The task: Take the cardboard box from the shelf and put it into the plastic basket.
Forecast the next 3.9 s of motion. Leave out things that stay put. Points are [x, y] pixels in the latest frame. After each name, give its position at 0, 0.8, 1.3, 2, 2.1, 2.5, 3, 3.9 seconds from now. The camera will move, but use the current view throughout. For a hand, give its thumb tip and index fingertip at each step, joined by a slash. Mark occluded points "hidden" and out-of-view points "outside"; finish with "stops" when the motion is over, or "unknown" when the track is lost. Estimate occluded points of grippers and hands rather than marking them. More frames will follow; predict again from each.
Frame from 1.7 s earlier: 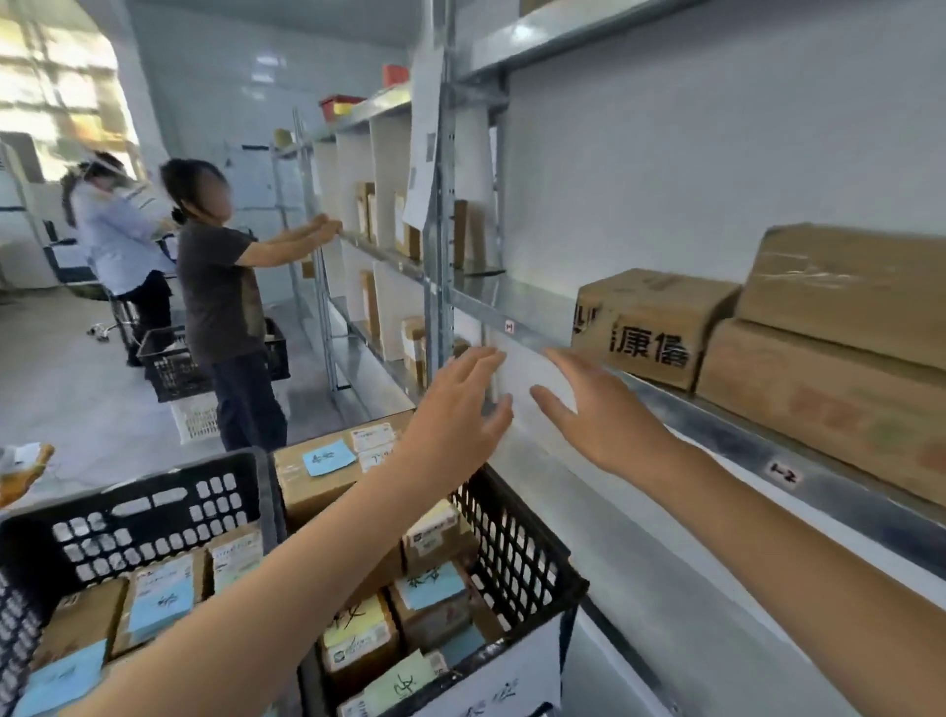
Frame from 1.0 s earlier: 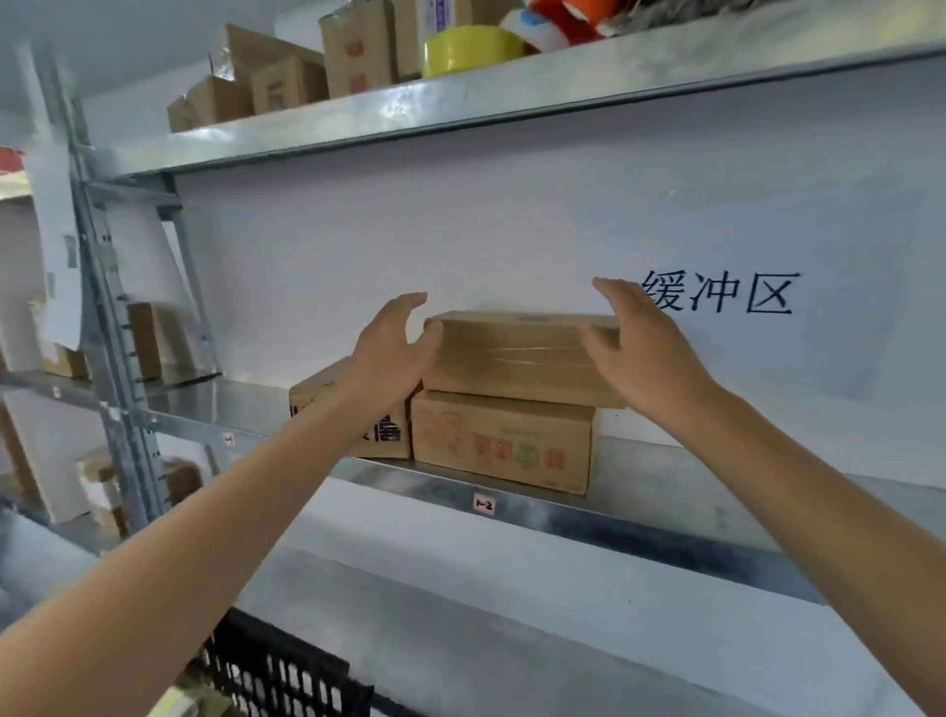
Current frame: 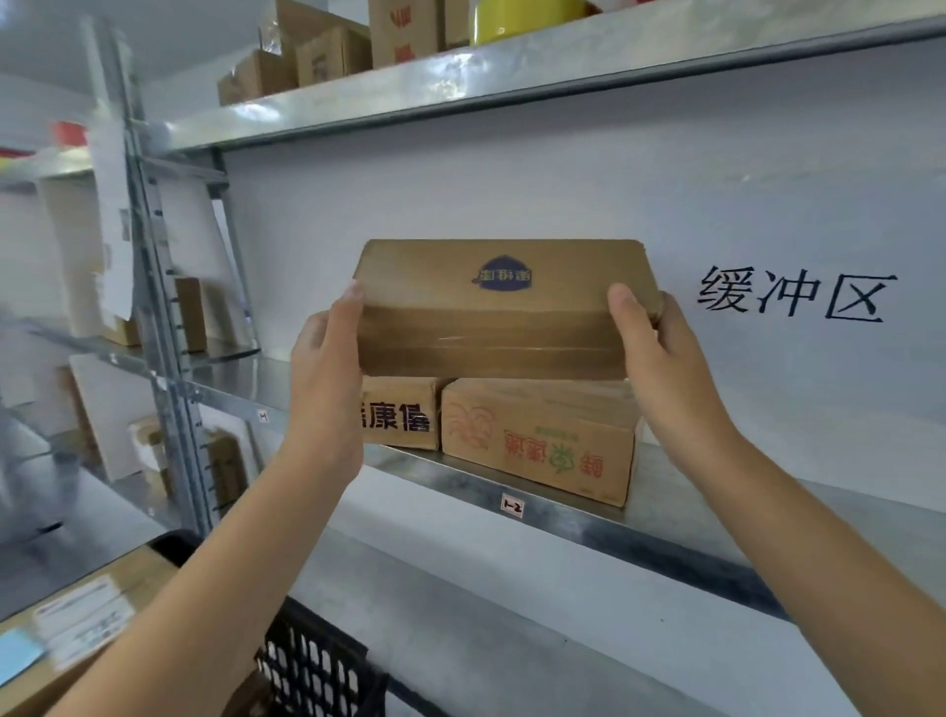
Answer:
long flat cardboard box with blue logo: [503, 306] [145, 671] outside outside outside outside outside outside
left hand: [353, 286]/[360, 299] outside outside outside outside outside unknown
right hand: [621, 283]/[609, 288] [275, 580]/[279, 574] outside/[211, 686] outside/[172, 713] outside/[171, 716] outside outside outside

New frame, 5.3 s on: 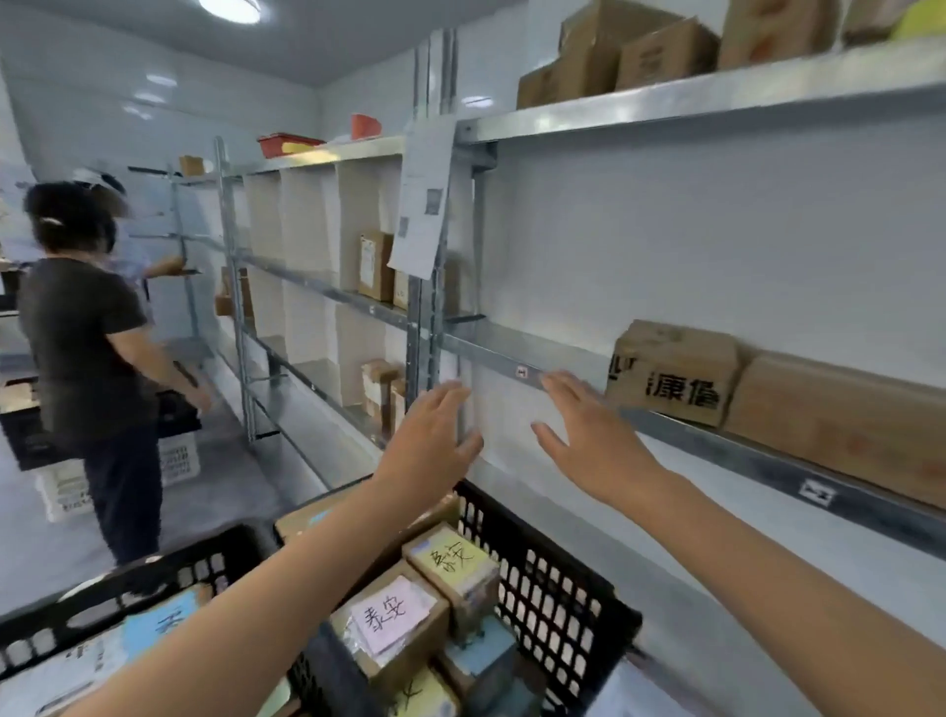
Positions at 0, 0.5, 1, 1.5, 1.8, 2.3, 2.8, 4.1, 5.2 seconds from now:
wide cardboard box with red and green print: [843, 421] [843, 421] [866, 432] [865, 431] [903, 411] [811, 354] [598, 369] [155, 670] outside
left hand: [480, 424]/[467, 380] [733, 418]/[734, 379] [812, 378]/[794, 383] [792, 374]/[788, 399] [815, 361]/[820, 368] [711, 324]/[710, 331] [504, 384]/[499, 369] outside outside
right hand: [534, 419]/[541, 373] [809, 411]/[821, 366] outside outside outside outside/[944, 369] [699, 364]/[699, 337] [270, 576]/[271, 569] [213, 666]/[231, 626]

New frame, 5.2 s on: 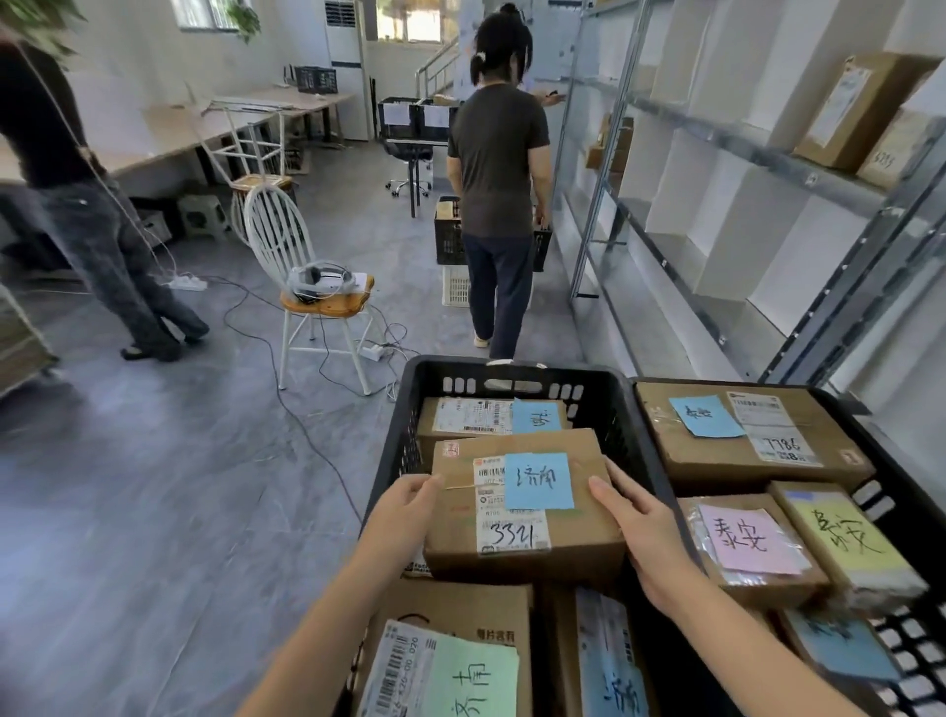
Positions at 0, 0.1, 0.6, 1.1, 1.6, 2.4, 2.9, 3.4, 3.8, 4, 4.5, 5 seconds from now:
wide cardboard box with red and green print: [520, 503] [510, 504] [482, 477] [488, 486] [477, 487] stops
small cardboard box with black characters: outside outside outside outside outside outside outside outside [933, 414] [905, 402] [841, 474] [872, 470]
left hand: [439, 470]/[444, 481] [441, 476]/[438, 481] [456, 497]/[443, 467] [491, 493]/[480, 453] [816, 422]/[803, 355] outside outside outside [841, 405]/[842, 383] [788, 423]/[800, 390] [733, 470]/[732, 491] [819, 470]/[744, 467]
right hand: [589, 481]/[598, 456] [568, 485]/[578, 461] [546, 459]/[553, 454] [548, 470]/[565, 448] [867, 420]/[871, 384] outside outside outside outside [915, 470]/outside [932, 461]/[909, 484] outside/[921, 466]

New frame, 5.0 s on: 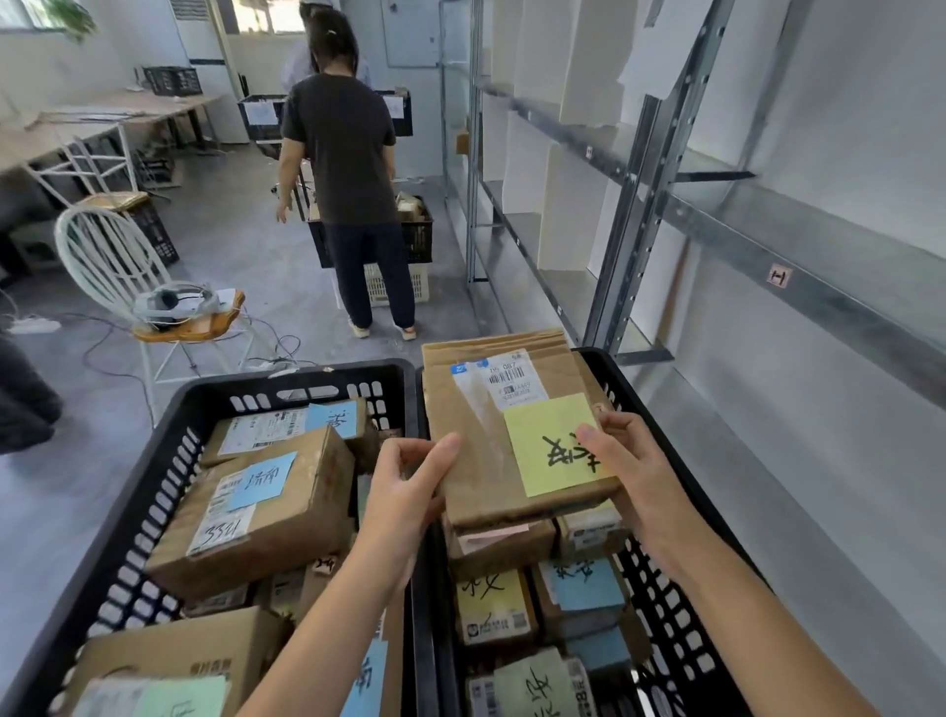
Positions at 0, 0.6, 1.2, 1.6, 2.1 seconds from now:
small cardboard box with black characters: [517, 430] [570, 577] [578, 660] [528, 618] [531, 643]
left hand: [455, 442]/[442, 445] [413, 460]/[430, 467] [429, 463]/[444, 466] [436, 459]/[450, 465] [457, 463]/[477, 463]
right hand: [575, 431]/[579, 416] [611, 549]/[587, 555] [627, 626]/[607, 635] [559, 582]/[550, 597] [533, 633]/[549, 597]

